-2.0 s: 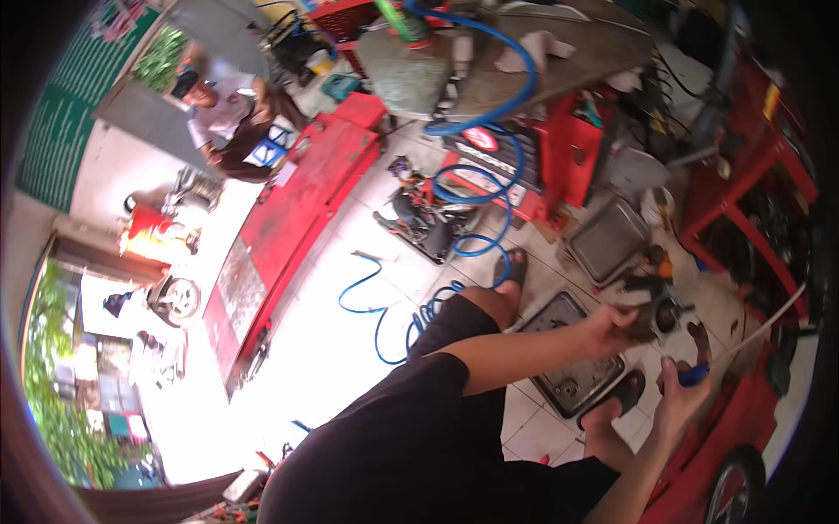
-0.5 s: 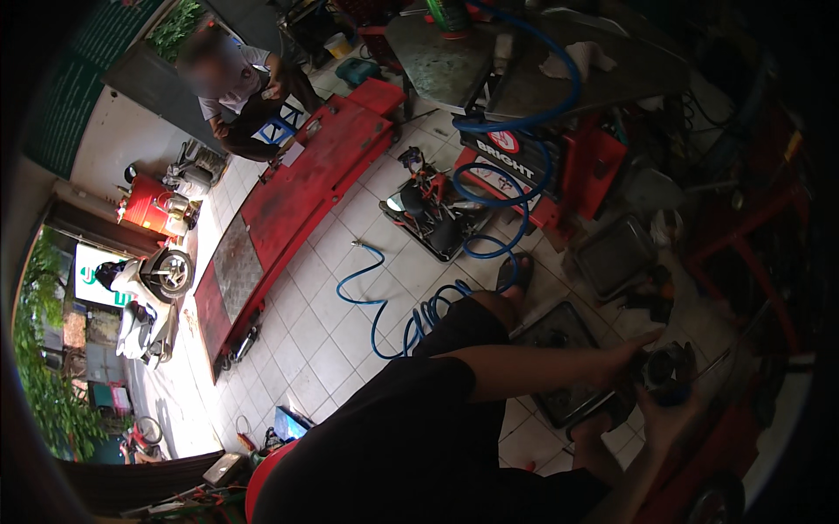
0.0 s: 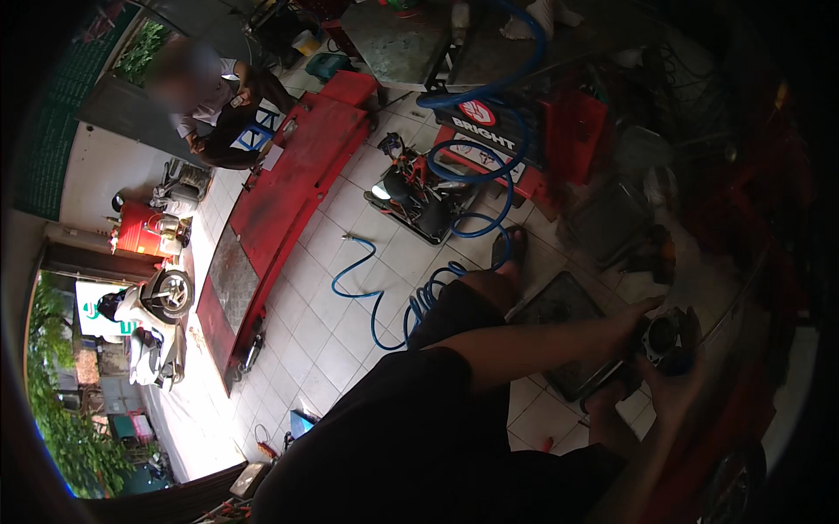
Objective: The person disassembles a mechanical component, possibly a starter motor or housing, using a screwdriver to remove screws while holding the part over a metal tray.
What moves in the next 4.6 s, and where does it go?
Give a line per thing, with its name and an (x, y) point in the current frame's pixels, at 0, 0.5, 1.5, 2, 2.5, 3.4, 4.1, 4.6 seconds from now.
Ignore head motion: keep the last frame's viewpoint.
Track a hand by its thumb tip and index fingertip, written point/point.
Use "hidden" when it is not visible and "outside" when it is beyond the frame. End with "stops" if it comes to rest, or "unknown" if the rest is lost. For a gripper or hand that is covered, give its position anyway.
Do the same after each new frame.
long screwdriver with blue handle: (704, 338) (701, 335) (691, 327) (735, 315) (711, 307) (657, 328) (580, 358) (599, 359)
cylindrical starter motor body with shaft: (662, 335) (661, 334) (650, 324) (649, 312) (624, 274) (609, 263) (596, 248) (595, 245)
gray metal motor end cap: (573, 368) (573, 368) (573, 368) (573, 368) (573, 368) (573, 368) (575, 363) (605, 339)
left hand: (658, 294)/(666, 338) (659, 300)/(664, 330) (644, 302)/(658, 322) (640, 289)/(655, 309) (621, 260)/(637, 283) (612, 250)/(624, 269) (600, 235)/(614, 252) (596, 230)/(609, 252)
right hand: (643, 355)/(686, 310) (644, 354)/(683, 313) (638, 352)/(678, 310) (695, 333)/(703, 311) (686, 312)/(681, 311) (639, 329)/(637, 341) (563, 364)/(579, 375) (599, 345)/(593, 340)

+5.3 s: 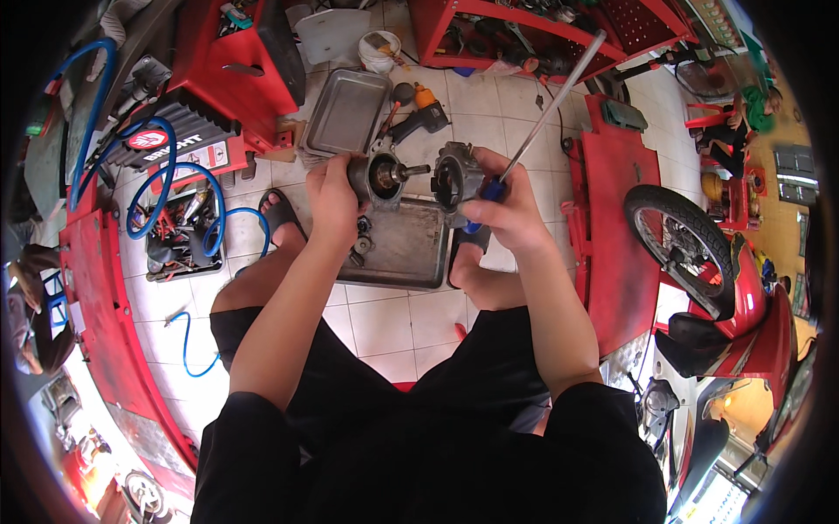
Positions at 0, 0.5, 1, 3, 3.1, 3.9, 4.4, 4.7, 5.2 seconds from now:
long screwdriver with blue handle: (523, 148) (518, 149) (496, 159) (434, 262) (419, 250) (409, 239) (416, 240) (423, 250) (421, 241)
cylindrical starter motor body with shaft: (375, 178) (379, 185) (378, 182) (381, 192) (382, 194) (402, 237) stops
gray metal motor end cap: (455, 177) (442, 181) (429, 179) (396, 199) (396, 200) (420, 242) (419, 237) (416, 226) (421, 231)
left hand: (341, 153)/(362, 160) (350, 156)/(365, 164) (344, 152)/(358, 159) (364, 165)/(384, 172) (367, 168)/(387, 173) (414, 207)/(434, 218) (412, 203)/(437, 218) (407, 196)/(433, 206) (409, 201)/(434, 211)
right hand: (465, 207)/(461, 158) (451, 210)/(451, 161) (437, 211)/(448, 154) (419, 231)/(412, 169) (420, 231)/(412, 169) (449, 256)/(415, 217) (452, 251)/(426, 192) (448, 249)/(425, 191) (454, 253)/(426, 199)

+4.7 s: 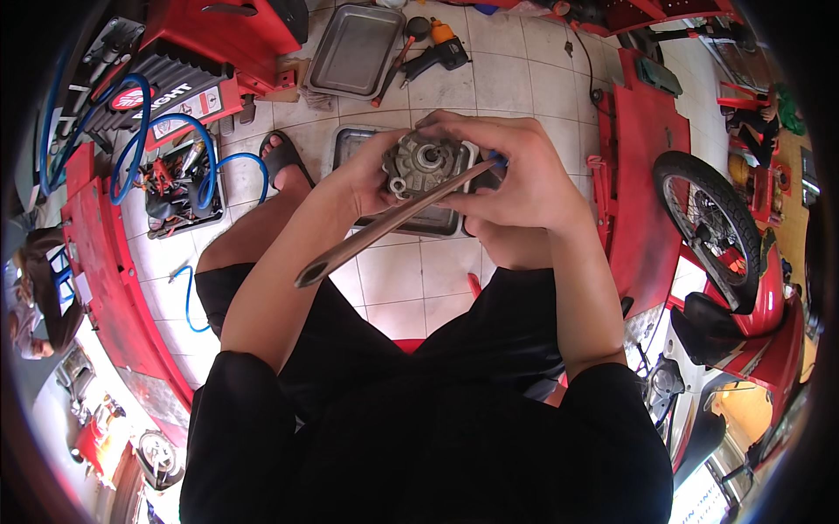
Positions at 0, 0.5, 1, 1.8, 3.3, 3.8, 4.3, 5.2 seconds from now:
long screwdriver with blue handle: (433, 196) (431, 185) (433, 207) (503, 42) (413, 147) (422, 161) (411, 151) (384, 136)
cylindrical starter motor body with shaft: (404, 168) (411, 172) (410, 177) (387, 133) (352, 222) (349, 223) (351, 225) (341, 216)
gray metal motor end cap: (425, 166) (431, 173) (427, 181) (389, 136) (348, 217) (344, 220) (349, 222) (338, 213)
left hand: (418, 132)/(447, 145) (420, 138)/(449, 151) (419, 142)/(442, 154) (383, 91)/(405, 119) (354, 189)/(375, 201) (353, 187)/(374, 197) (356, 194)/(379, 205) (342, 185)/(365, 193)
right hand: (464, 196)/(437, 125) (471, 201)/(438, 134) (463, 208)/(428, 143) (453, 94)/(444, 122) (369, 216)/(385, 204) (373, 230)/(386, 216) (366, 220)/(380, 204) (354, 217)/(370, 197)

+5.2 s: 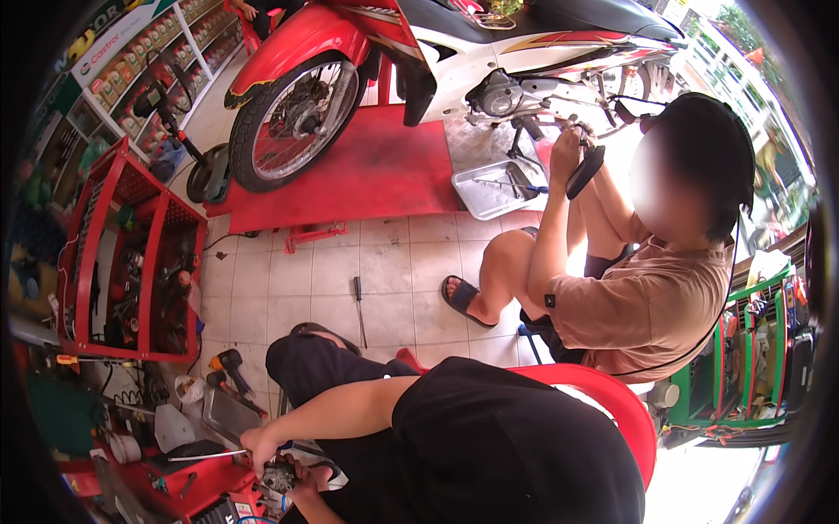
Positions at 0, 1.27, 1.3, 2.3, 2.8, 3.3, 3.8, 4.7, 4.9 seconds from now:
long screwdriver with blue handle: (225, 455) (226, 464) (226, 464) (226, 464) (228, 462) (228, 458) (225, 455) (214, 403) (216, 410)
cylindrical starter motor body with shaft: (279, 476) (280, 484) (281, 483) (282, 479) (280, 478) (284, 478) (284, 478) (262, 452) (267, 446)
gray metal motor end cap: (277, 477) (278, 486) (278, 486) (281, 482) (278, 481) (280, 481) (280, 481) (262, 449) (266, 444)
left hand: (272, 467)/(279, 456) (271, 467)/(278, 457) (271, 467)/(278, 457) (272, 468)/(278, 457) (270, 466)/(277, 456) (268, 467)/(277, 454) (265, 466)/(277, 456) (240, 448)/(246, 437) (248, 443)/(250, 431)
right hand: (264, 476)/(263, 462) (267, 483)/(265, 469) (267, 483)/(264, 469) (266, 481)/(267, 469) (266, 481)/(263, 467) (264, 481)/(265, 466) (265, 480)/(265, 467) (218, 430)/(234, 431) (224, 438)/(238, 440)

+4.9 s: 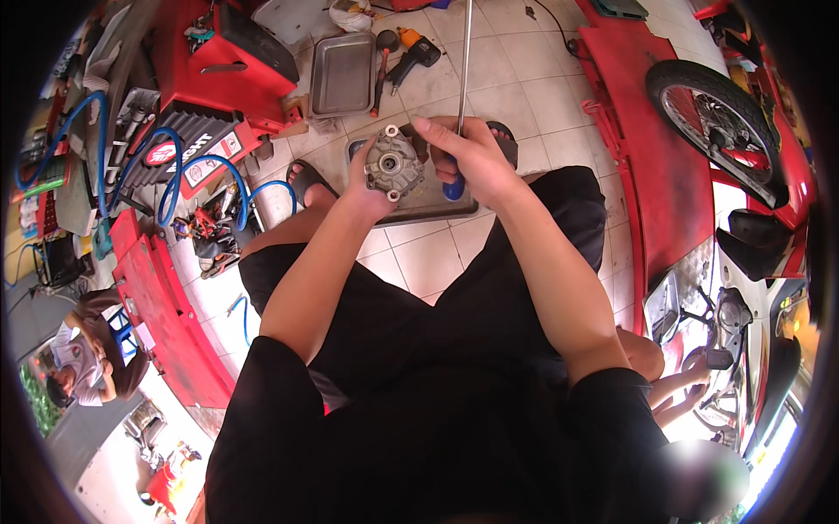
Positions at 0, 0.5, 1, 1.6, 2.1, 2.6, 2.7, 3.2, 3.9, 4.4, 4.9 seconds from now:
long screwdriver with blue handle: (463, 98) (476, 100) (478, 145) (477, 159) (456, 90) (425, 21) (420, 26) (435, 39) (422, 45) (407, 54) (411, 55)
cylindrical starter motor body with shaft: (389, 166) (392, 159) (303, 136) (311, 139) (326, 126) (359, 134) (365, 134) (380, 140) (384, 152) stops
gray metal motor end cap: (392, 164) (395, 155) (277, 132) (282, 140) (320, 115) (378, 127) (388, 131) (404, 148) (402, 150) (395, 147) (396, 147)
small metal screw: hidden hidden hidden (465, 168) (436, 117) (368, 86) (373, 95) (392, 120) (375, 117) (365, 114) (367, 111)
left hand: (375, 134)/(406, 136) (366, 123)/(399, 123) (282, 124)/(309, 117) (295, 124)/(323, 121) (310, 119)/(329, 108) (331, 115)/(348, 109) (338, 113)/(358, 110) (356, 117)/(377, 126) (367, 123)/(384, 121) stops
right hand: (420, 123)/(412, 139) (441, 109)/(433, 122) (465, 166)/(478, 165) (460, 173)/(466, 171) (433, 117)/(440, 117) (380, 91)/(382, 82) (384, 99)/(386, 89) (404, 120)/(407, 106) (385, 115)/(383, 100) (378, 110)/(374, 97) (381, 109)/(382, 101)

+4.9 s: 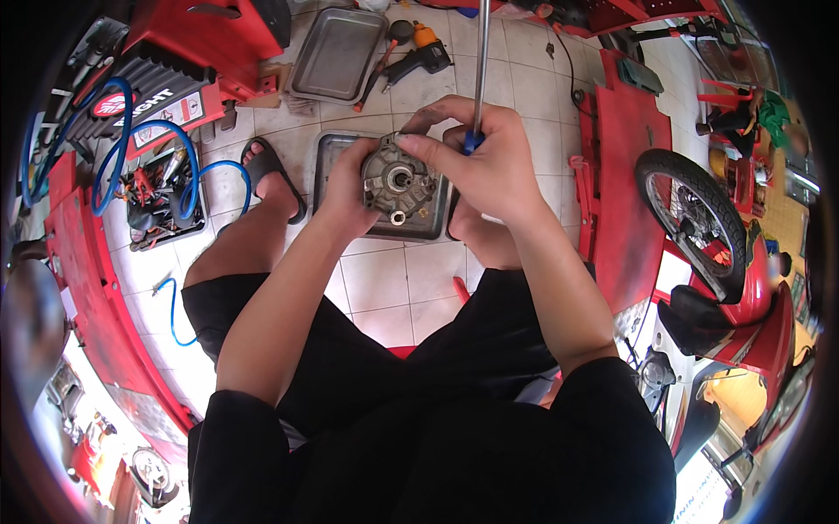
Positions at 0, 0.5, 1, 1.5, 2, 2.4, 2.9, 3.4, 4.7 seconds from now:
long screwdriver with blue handle: (478, 94) (478, 94) (473, 94) (451, 101) (448, 106) (476, 110) (527, 125) (506, 86) (454, 97)
cylindrical starter motor body with shaft: (388, 179) (393, 183) (385, 171) (373, 186) (380, 187) (391, 190) (394, 194) (403, 165) (392, 148)
gray metal motor end cap: (399, 179) (405, 183) (407, 172) (377, 185) (392, 193) (411, 220) (420, 227) (421, 188) (424, 160)
small metal screw: (396, 141) (408, 147) (408, 137) (383, 145) hidden hidden hidden hidden (421, 135)
left hand: (376, 143)/(396, 145) (379, 145)/(396, 146) (371, 138)/(383, 144) (359, 135)/(398, 141) (368, 134)/(400, 142) (379, 141)/(400, 155) (383, 145)/(398, 155) (401, 144)/(425, 119) (420, 160)/(412, 128)
right hand: (415, 147)/(418, 135) (422, 151)/(425, 137) (423, 141)/(430, 126) (391, 153)/(403, 138) (409, 190)/(409, 152) (435, 229)/(420, 178) (447, 238)/(432, 191) (430, 182)/(430, 147) (439, 135)/(439, 119)

